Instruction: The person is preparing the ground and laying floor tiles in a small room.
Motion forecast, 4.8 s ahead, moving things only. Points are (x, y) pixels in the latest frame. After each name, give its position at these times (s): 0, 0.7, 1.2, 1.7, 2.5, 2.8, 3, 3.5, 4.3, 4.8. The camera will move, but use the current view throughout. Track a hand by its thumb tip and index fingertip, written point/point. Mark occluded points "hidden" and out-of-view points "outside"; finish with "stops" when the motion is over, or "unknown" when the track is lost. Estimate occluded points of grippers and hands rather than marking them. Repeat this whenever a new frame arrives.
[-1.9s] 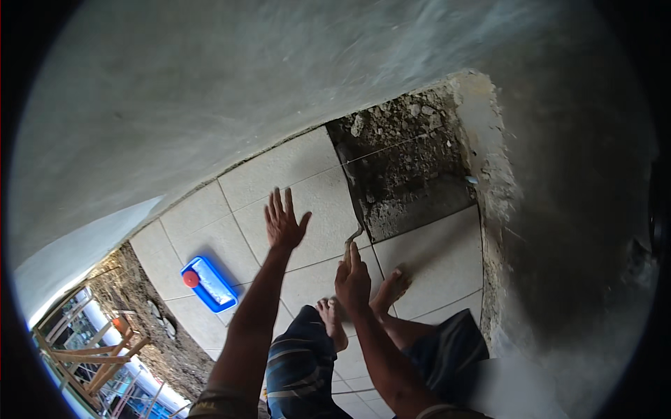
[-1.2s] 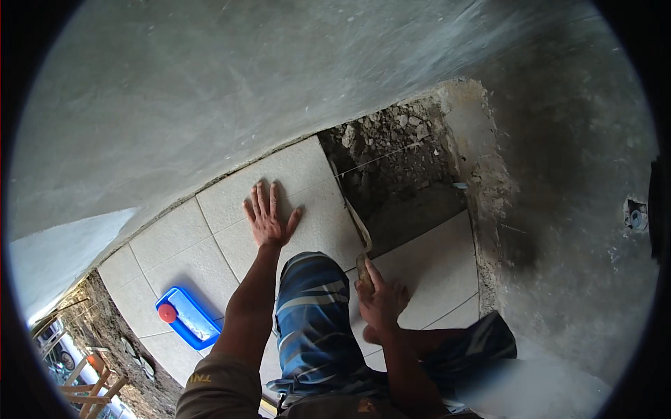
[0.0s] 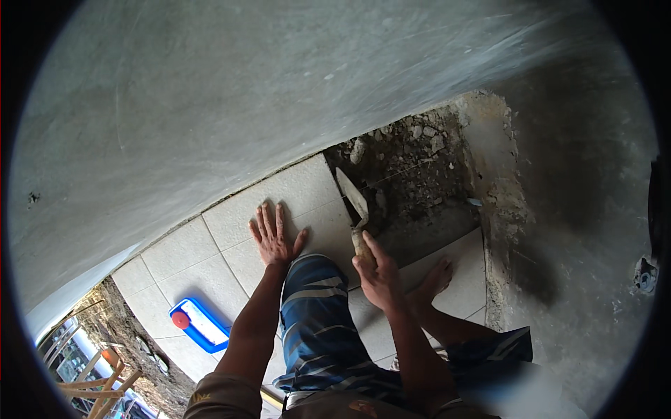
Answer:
metal trowel with wooden handle: (361, 208) (356, 189) (353, 193) (380, 193) (373, 258) (382, 240) (395, 243) (367, 228) (426, 212) (383, 274)
right hand: (356, 260)/(365, 235) (350, 236)/(359, 214) (347, 230)/(353, 217) (385, 247)/(390, 224) (362, 300)/(370, 280) (382, 284)/(387, 263) (398, 290)/(405, 267) (365, 273)/(371, 253) (419, 257)/(427, 241) (374, 322)/(384, 301)

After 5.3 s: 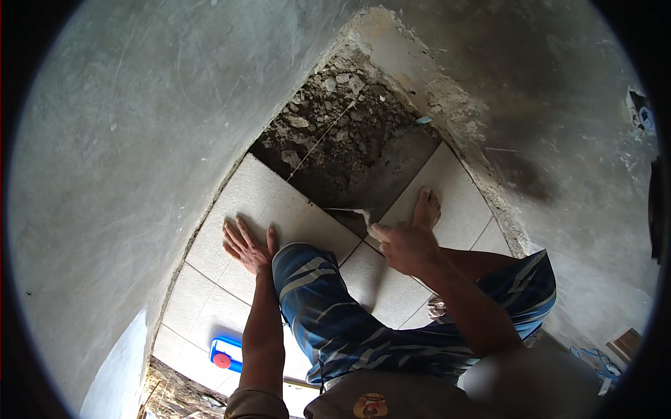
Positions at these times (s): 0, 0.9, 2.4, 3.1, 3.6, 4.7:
metal trowel with wooden handle: (359, 212) (380, 154) (375, 143) (325, 151) (321, 139) (429, 170)
right hand: (386, 247)/(379, 226) (411, 193)/(405, 176) (392, 151)/(392, 176) (337, 165)/(345, 175) (337, 160)/(351, 165) (447, 207)/(444, 186)

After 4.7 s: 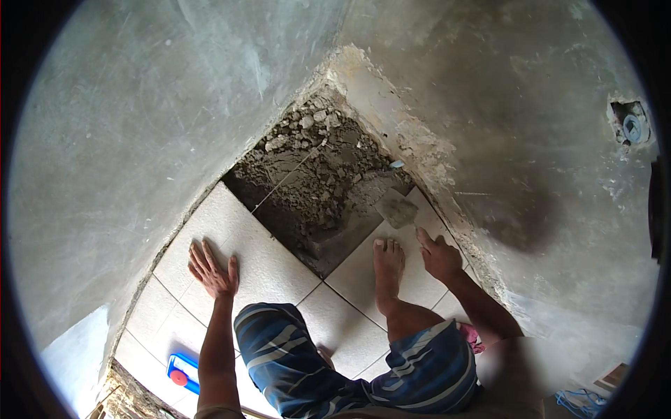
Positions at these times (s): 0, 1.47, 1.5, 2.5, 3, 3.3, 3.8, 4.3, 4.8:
metal trowel with wooden handle: (403, 215) (393, 167) (399, 161) (341, 128) (371, 171) (408, 219) (406, 204) (422, 205) (421, 203)
right hand: (419, 253)/(418, 231) (412, 192)/(411, 173) (417, 189)/(416, 171) (360, 132)/(360, 151) (391, 178)/(403, 181) (421, 258)/(431, 239) (424, 237)/(420, 217) (451, 241)/(445, 220) (452, 234)/(445, 218)

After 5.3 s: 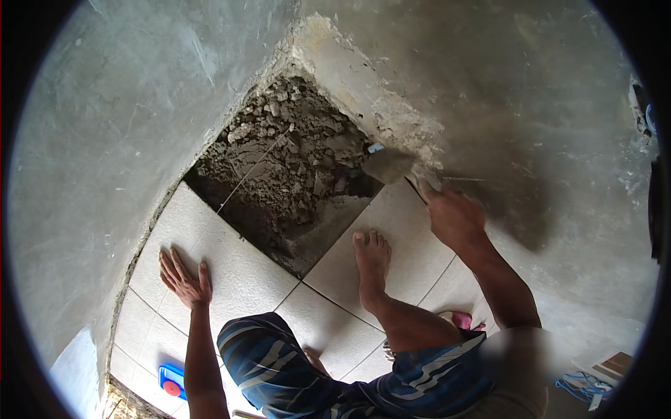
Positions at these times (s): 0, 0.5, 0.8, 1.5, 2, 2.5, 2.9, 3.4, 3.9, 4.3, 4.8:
metal trowel with wooden handle: (397, 167) (403, 189) (396, 179) (395, 177) (410, 179) (395, 180) (394, 189) (389, 198) (394, 209) (381, 208) (399, 189)
right hand: (438, 209)/(427, 187) (440, 221)/(430, 203) (427, 208)/(421, 192) (421, 200)/(418, 201) (448, 203)/(442, 194) (422, 198)/(423, 196) (426, 218)/(422, 202) (413, 231)/(410, 210) (432, 242)/(423, 221) (405, 247)/(400, 222) (432, 217)/(424, 199)

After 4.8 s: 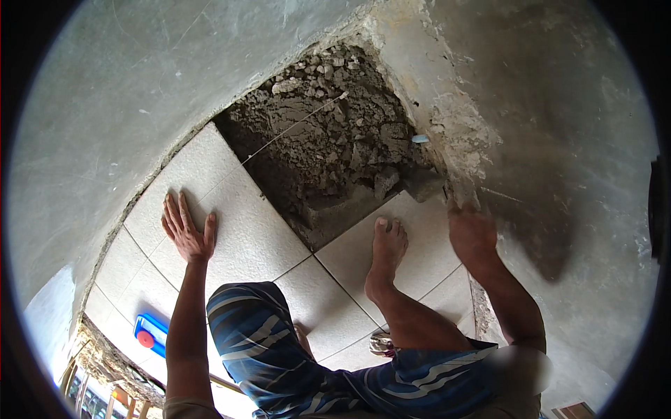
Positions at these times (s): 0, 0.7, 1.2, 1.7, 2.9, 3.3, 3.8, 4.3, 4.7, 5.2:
metal trowel with wooden handle: (430, 185) (400, 205) (404, 186) (409, 206) (393, 210) (389, 223) (384, 224) (389, 213) (375, 229) (369, 238)
right hand: (456, 221)/(452, 202) (426, 246)/(425, 225) (436, 233)/(431, 207) (439, 246)/(437, 222) (415, 252)/(413, 227) (425, 262)/(417, 235) (414, 260)/(409, 229) (414, 255)/(412, 227) (415, 271)/(408, 244) (402, 273)/(400, 253)

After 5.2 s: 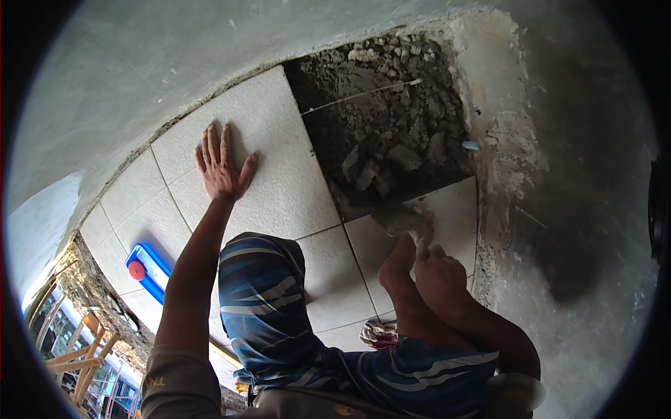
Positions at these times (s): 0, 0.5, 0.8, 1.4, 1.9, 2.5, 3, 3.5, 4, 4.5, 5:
metal trowel with wooden handle: (405, 222) (403, 218) (398, 215) (422, 202) (392, 225) (389, 227) (411, 207) (388, 212) (388, 218) (388, 227) (357, 245)
right hand: (426, 265)/(429, 245) (423, 265)/(426, 230) (414, 254)/(422, 226) (435, 257)/(442, 226) (428, 265)/(419, 239) (410, 269)/(417, 236) (425, 254)/(428, 228) (411, 246)/(401, 211) (404, 261)/(403, 229) (409, 272)/(403, 253) (352, 292)/(349, 282)

